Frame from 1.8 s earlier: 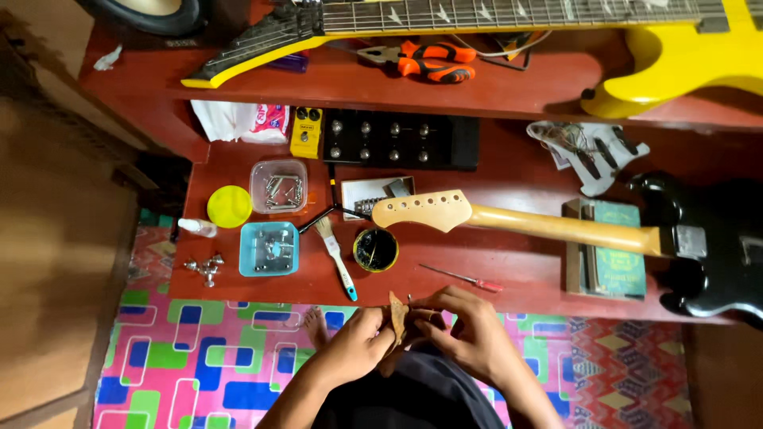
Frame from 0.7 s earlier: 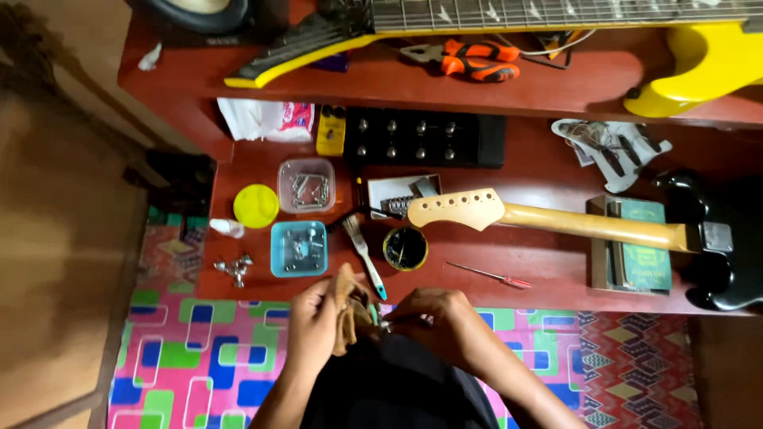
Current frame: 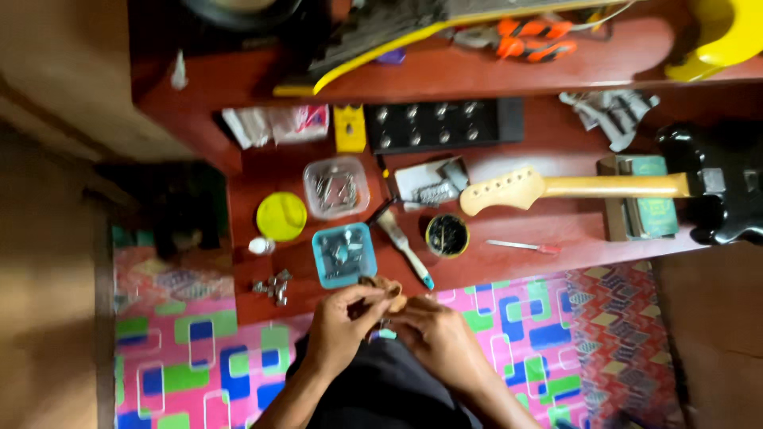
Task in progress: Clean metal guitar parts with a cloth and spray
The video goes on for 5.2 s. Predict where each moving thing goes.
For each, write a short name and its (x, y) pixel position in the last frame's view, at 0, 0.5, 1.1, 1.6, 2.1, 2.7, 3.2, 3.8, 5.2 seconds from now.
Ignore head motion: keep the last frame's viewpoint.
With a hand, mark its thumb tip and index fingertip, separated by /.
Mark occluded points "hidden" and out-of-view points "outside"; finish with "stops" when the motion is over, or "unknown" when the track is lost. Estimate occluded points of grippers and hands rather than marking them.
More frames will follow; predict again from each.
brown cleaning cloth: (384, 298) (293, 303) (332, 337) (399, 311) (386, 239) stops
small clear spray bottle: (261, 247) (261, 247) (261, 247) (261, 247) (261, 247) (260, 242) (282, 307) (441, 325) (549, 293)
chrome tuning peg: (386, 323) (349, 277) (330, 259) hidden hidden hidden hidden hidden hidden
chrome tuning peg: (279, 292) (279, 292) (279, 292) (279, 292) (279, 292) (280, 286) (366, 291) (460, 304) (549, 271)
left hand: (391, 300)/(390, 300) (283, 299)/(281, 291) (309, 331)/(319, 334) (376, 322)/(368, 282) (239, 264)/(217, 248) (263, 246)/(263, 232) (295, 307)/(296, 278) (452, 333)/(464, 303) (562, 303)/(565, 278)
right hand: (396, 327)/(382, 319) (353, 279)/(349, 272) (332, 265)/(330, 255) (407, 312)/(406, 298) (354, 306)/(353, 305) (295, 297)/(288, 290) (375, 284)/(368, 280) (460, 314)/(453, 286) (543, 290)/(544, 264)

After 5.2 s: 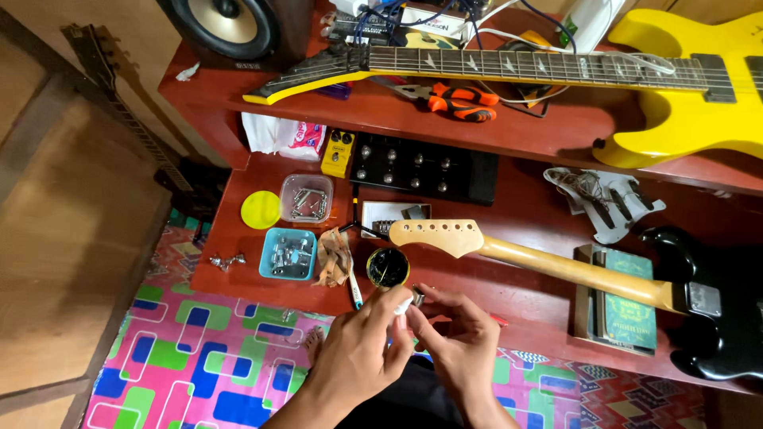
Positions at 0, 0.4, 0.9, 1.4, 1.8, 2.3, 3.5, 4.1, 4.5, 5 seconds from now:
brown cleaning cloth: (334, 257) (334, 257) (334, 257) (334, 257) (334, 257) (334, 257) (334, 257) (338, 254) (320, 265) (298, 284)
small clear spray bottle: (399, 311) (409, 321) (406, 322) (398, 315) (400, 308) (418, 311) (225, 225) stops
chrome tuning peg: (418, 298) (426, 304) (422, 304) (428, 295) (431, 293) (437, 299) (340, 281) (333, 273) (336, 268) (332, 297)
left hand: (403, 321)/(408, 295) (411, 325)/(416, 306) (408, 323)/(414, 308) (404, 321)/(409, 295) (406, 312)/(410, 288) (418, 312)/(423, 293) (219, 217)/(224, 209) (222, 225)/(226, 213) (197, 219)/(188, 192) (297, 267)/(286, 276)
right hand: (407, 314)/(419, 292) (414, 319)/(425, 299) (413, 318)/(427, 307) (433, 305)/(425, 275) (431, 304)/(435, 282) (431, 312)/(441, 295) (336, 291)/(342, 278) (334, 284)/(344, 270) (340, 279)/(352, 265) (342, 310)/(354, 291)

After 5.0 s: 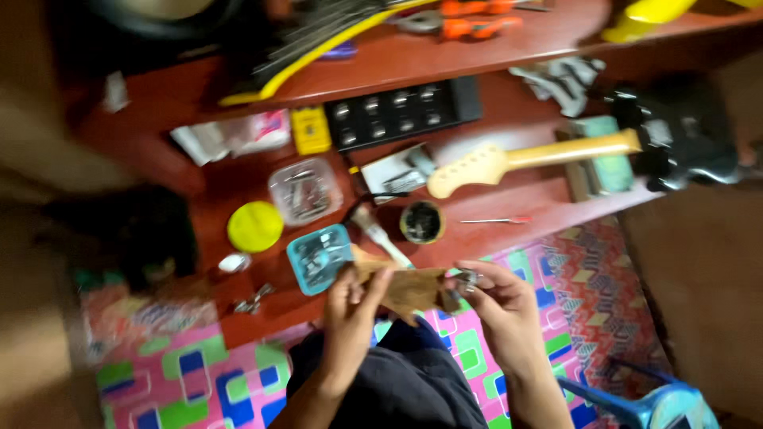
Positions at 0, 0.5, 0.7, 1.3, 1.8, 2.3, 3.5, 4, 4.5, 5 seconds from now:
brown cleaning cloth: (409, 288) (524, 262) (567, 259) (565, 264) (575, 262) (557, 248) (409, 295) (413, 303) (437, 290) (507, 260)
chrome tuning peg: (463, 284) (518, 259) (556, 257) (553, 259) hidden hidden (398, 279) hidden hidden hidden
left hand: (386, 272)/(379, 286) (535, 286)/(550, 267) (551, 276)/(562, 280) (556, 263)/(555, 244) (545, 261)/(536, 251) (527, 261)/(529, 261) (398, 299)/(392, 300) (387, 305)/(374, 318) (423, 282)/(420, 269) (488, 268)/(487, 258)
right hand: (461, 289)/(459, 265) (520, 270)/(512, 255) (566, 264)/(550, 253) (551, 264)/(563, 254) (589, 266)/(586, 259) (571, 266)/(569, 245) (410, 303)/(411, 296) (413, 322)/(412, 307) (426, 313)/(434, 289) (522, 283)/(513, 265)

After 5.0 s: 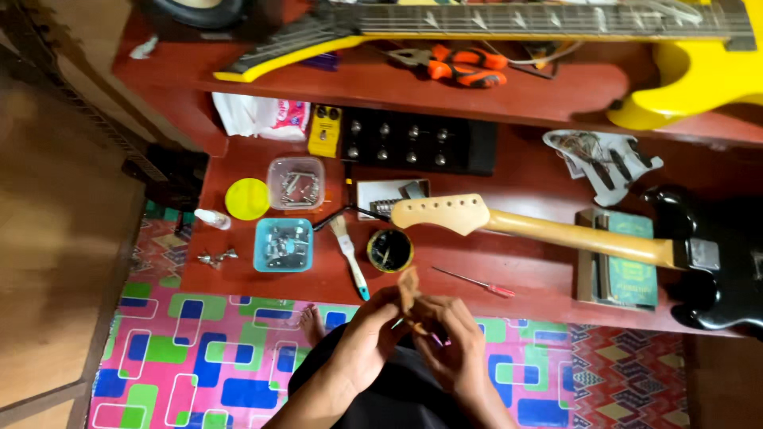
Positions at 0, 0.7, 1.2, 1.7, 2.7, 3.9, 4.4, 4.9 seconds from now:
brown cleaning cloth: (411, 300) (408, 323) (375, 328) (313, 309) (291, 294) (409, 286) (349, 290) (349, 267)
left hand: (401, 306)/(405, 296) (397, 337)/(393, 328) (355, 342)/(356, 333) (265, 300)/(282, 287) (267, 240)/(273, 242) (300, 255)/(301, 248) (225, 261)/(219, 231) (234, 260)/(234, 250)
right hand: (415, 329)/(415, 308) (430, 340)/(427, 353) (390, 337)/(376, 334) (311, 315)/(307, 313) (280, 304)/(283, 314) (411, 291)/(406, 292) (340, 295)/(346, 316) (342, 274)/(339, 279)

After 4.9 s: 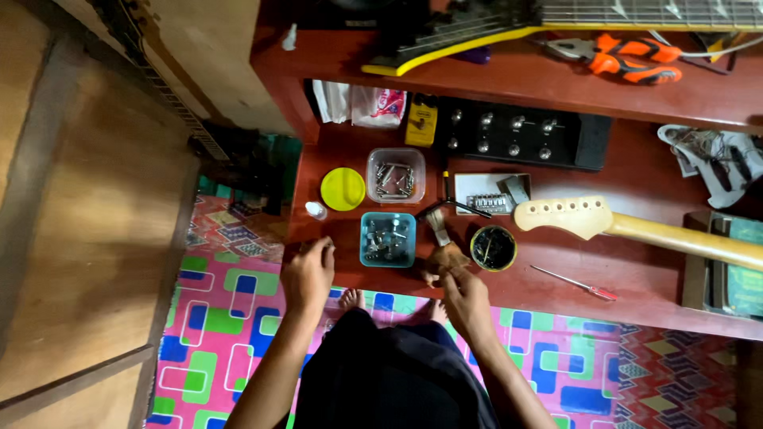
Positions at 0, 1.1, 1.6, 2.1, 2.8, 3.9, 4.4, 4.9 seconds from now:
brown cleaning cloth: (446, 263) (331, 236) stops
small clear spray bottle: (316, 211) (316, 211) (313, 210) (320, 264) (418, 321) (604, 315) (537, 297) (477, 281)
chrome tuning peg: hidden (369, 287) (408, 309) (423, 312) (448, 318) (562, 290) (552, 284) (506, 285)
left hand: (331, 251)/(329, 242) (349, 271)/(339, 281) (320, 219)/(308, 196) (312, 271)/(325, 246) (420, 319)/(445, 300) (609, 325)/(624, 303) (608, 318)/(615, 294) (490, 292)/(479, 253)
right hand: (446, 272)/(439, 276) (346, 297)/(351, 273) (396, 317)/(395, 300) unknown

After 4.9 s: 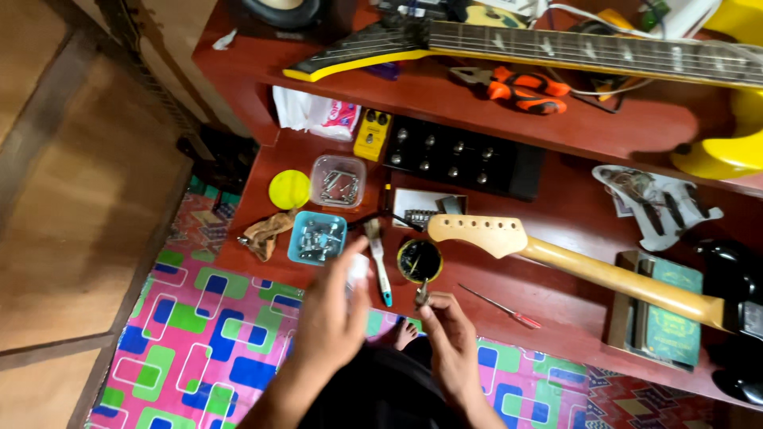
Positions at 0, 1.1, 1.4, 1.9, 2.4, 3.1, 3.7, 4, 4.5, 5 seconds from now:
brown cleaning cloth: (267, 234) (267, 234) (267, 234) (266, 231) (290, 262) (372, 335) (482, 341) (489, 337) (494, 357) (470, 393)
small clear spray bottle: (356, 272) (262, 199) stops
chrome tuning peg: (422, 294) (336, 273) (325, 267) (329, 267) (305, 275) (388, 327) (496, 323) (497, 313) (502, 340) (472, 363)
left hand: (361, 280)/(360, 244) (271, 203)/(270, 183) (260, 217)/(258, 206) (264, 225)/(271, 214) (276, 255)/(288, 254) (373, 317)/(381, 302) (474, 324)/(480, 317) (489, 348)/(491, 325) (491, 357)/(495, 360) (472, 374)/(475, 365)
right hand: (424, 310)/(419, 306) (331, 286)/(334, 281) (319, 280)/(323, 277) (326, 279)/(325, 275) (300, 286)/(289, 288) (375, 342)/(391, 331) (494, 334)/(504, 337) (502, 327)/(515, 338) (502, 358)/(516, 353) (494, 378)/(483, 372)

